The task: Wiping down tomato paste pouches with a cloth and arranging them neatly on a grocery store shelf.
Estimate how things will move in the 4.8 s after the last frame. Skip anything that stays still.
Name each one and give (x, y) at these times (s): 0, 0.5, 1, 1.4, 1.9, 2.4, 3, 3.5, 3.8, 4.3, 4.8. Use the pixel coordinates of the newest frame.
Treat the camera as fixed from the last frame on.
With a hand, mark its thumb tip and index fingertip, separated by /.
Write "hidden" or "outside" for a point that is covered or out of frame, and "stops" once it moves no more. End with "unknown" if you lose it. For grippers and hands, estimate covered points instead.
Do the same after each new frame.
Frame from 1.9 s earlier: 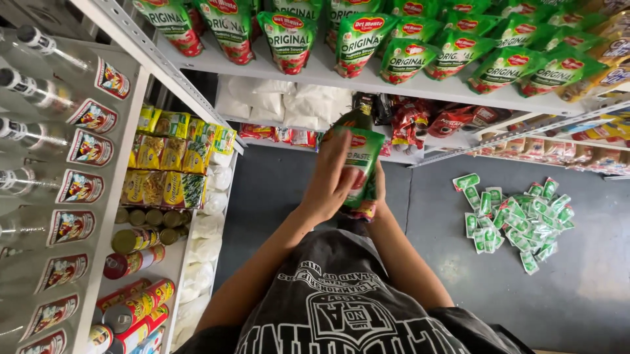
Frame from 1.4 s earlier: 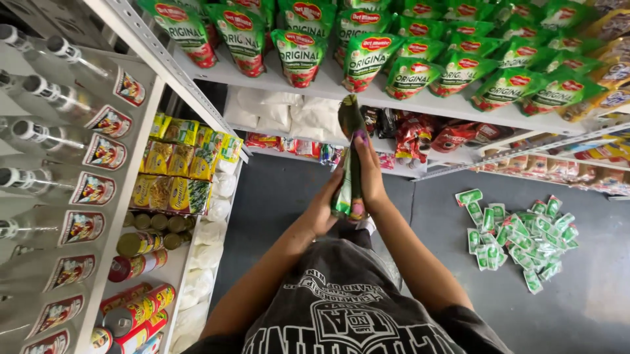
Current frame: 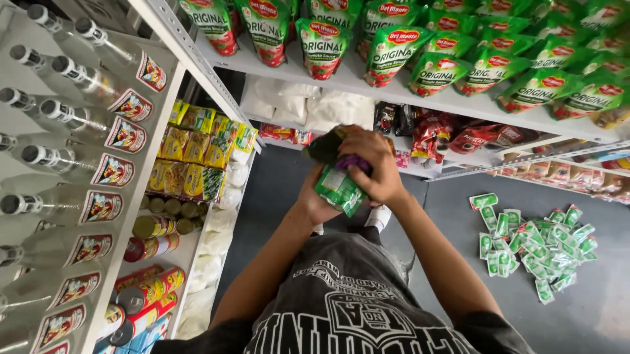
dark patterned cloth: (335, 148) (334, 119) (310, 136) (387, 118) (390, 146) (454, 88) hidden hidden hidden hidden hidden
green tomato paste pouch: (342, 187) (338, 174) (321, 185) (347, 175) (359, 173) (384, 122) hidden hidden hidden outside outside
left hand: (328, 156)/(342, 157) (322, 152)/(338, 151) (317, 156)/(335, 141) (329, 156)/(352, 161) (367, 181)/(352, 127) (379, 113)/(376, 100) unknown
right hand: (344, 170)/(337, 158) (336, 146)/(334, 122) (309, 164)/(305, 138) (398, 116)/(401, 109) (383, 153)/(388, 149) (438, 131)/(440, 117) unknown

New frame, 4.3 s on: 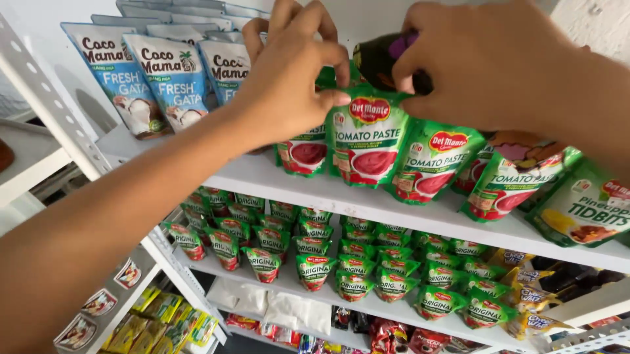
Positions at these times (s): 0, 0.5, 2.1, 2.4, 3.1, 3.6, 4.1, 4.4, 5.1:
dark patterned cloth: (389, 61) (374, 71) (369, 191) (296, 276) outside outside (245, 347) (282, 317) outside
green tomato paste pouch: (366, 136) (358, 142) hidden (335, 187) hidden hidden hidden hidden hidden
green tomato paste pouch: hidden hidden (327, 230) (297, 318) (270, 314) (274, 317) (262, 315) (277, 339) (271, 326)
left hand: (340, 98)/(335, 92) (334, 106)/(327, 100) (328, 296)/(273, 206) (270, 341)/(291, 309) (235, 308)/(260, 307) (238, 311)/(267, 310) (229, 312)/(256, 306) (250, 320)/(274, 320) (231, 314)/(265, 325)
right hand: (410, 104)/(426, 93) (390, 106)/(414, 109) (408, 217)/(422, 153) (308, 292)/(304, 263) outside/(232, 349) outside/(234, 350) outside/(233, 347) (291, 335)/(268, 315) outside

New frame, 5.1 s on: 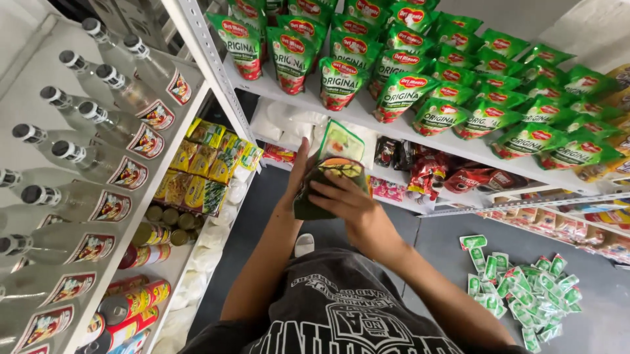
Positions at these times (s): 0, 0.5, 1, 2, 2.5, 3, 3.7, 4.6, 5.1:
dark patterned cloth: (330, 187) (335, 169) (332, 174) (346, 214) (341, 147) (334, 150) (365, 232) (334, 158) (346, 147)
green tomato paste pouch: (338, 157) (331, 176) (333, 168) (308, 152) (342, 185) (328, 188) (360, 190) (329, 188) (338, 185)
left hand: (303, 137)/(344, 151) (305, 139)/(345, 154) (314, 148)/(340, 152) (281, 131)/(315, 135) (321, 164)/(342, 163) (301, 156)/(320, 154) (354, 186)/(363, 170) (322, 164)/(343, 161) (327, 163)/(348, 165)
right hand: (350, 195)/(312, 190) (349, 186)/(312, 188) (354, 187)/(315, 171) (356, 207)/(343, 180) (333, 154)/(327, 137) (321, 165)/(312, 146) (362, 162)/(352, 164) (331, 169)/(323, 149) (343, 161)/(335, 144)

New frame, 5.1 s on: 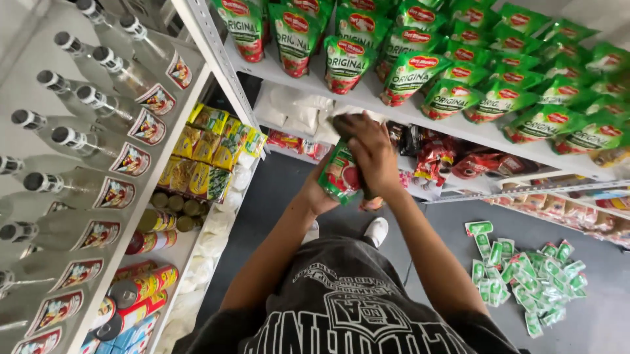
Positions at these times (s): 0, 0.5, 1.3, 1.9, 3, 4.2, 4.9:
dark patterned cloth: (349, 133) (336, 154) (316, 176) (334, 164) (627, 132) hidden hidden
green tomato paste pouch: (342, 172) (342, 163) (342, 158) (341, 160) (551, 61) hidden outside
left hand: (329, 150)/(351, 152) (330, 156)/(352, 156) (317, 150)/(342, 152) (327, 154)/(345, 154) (553, 19)/outside unknown
right hand: (346, 148)/(338, 130) (337, 175)/(322, 165) (326, 190)/(311, 169) (336, 174)/(329, 150) (611, 70)/(613, 39) unknown

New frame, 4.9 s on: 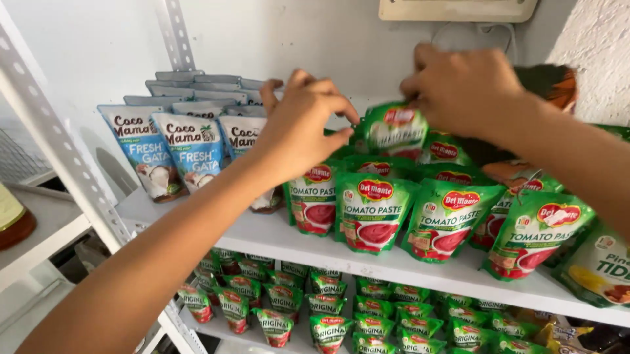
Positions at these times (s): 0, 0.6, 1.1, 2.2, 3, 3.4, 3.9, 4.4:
dark patterned cloth: (527, 113) (395, 283) outside outside outside outside outside outside
green tomato paste pouch: (396, 132) (293, 289) hidden outside outside outside outside outside
left hand: (349, 134)/(350, 125) (289, 347)/(304, 230) outside outside outside outside outside outside
right hand: (419, 98)/(415, 93) (339, 232)/(321, 224) outside outside outside outside outside outside

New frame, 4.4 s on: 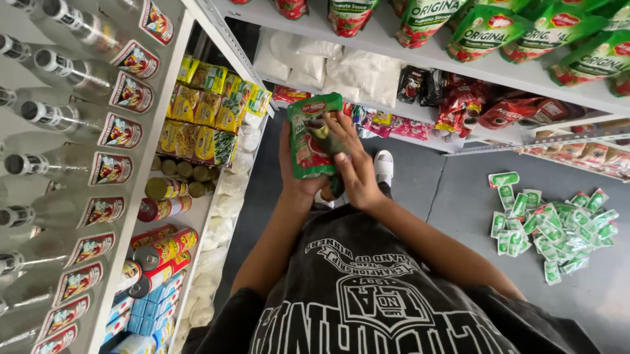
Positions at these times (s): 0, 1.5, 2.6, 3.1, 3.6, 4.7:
dark patterned cloth: (330, 148) (339, 102) (300, 177) (314, 179) (327, 131) (297, 145)
green tomato paste pouch: (314, 136) (349, 150) (327, 138) (335, 142) (334, 174) (318, 155)
left hand: (288, 123)/(314, 112) (344, 133)/(307, 95) (301, 126)/(335, 123) (311, 134)/(346, 135) (312, 121)/(336, 130) (309, 131)/(325, 115)
right hand: (338, 151)/(319, 125) (373, 128)/(340, 133) (307, 209)/(282, 197) (320, 207)/(304, 192) (325, 150)/(313, 136) (304, 173)/(282, 145)

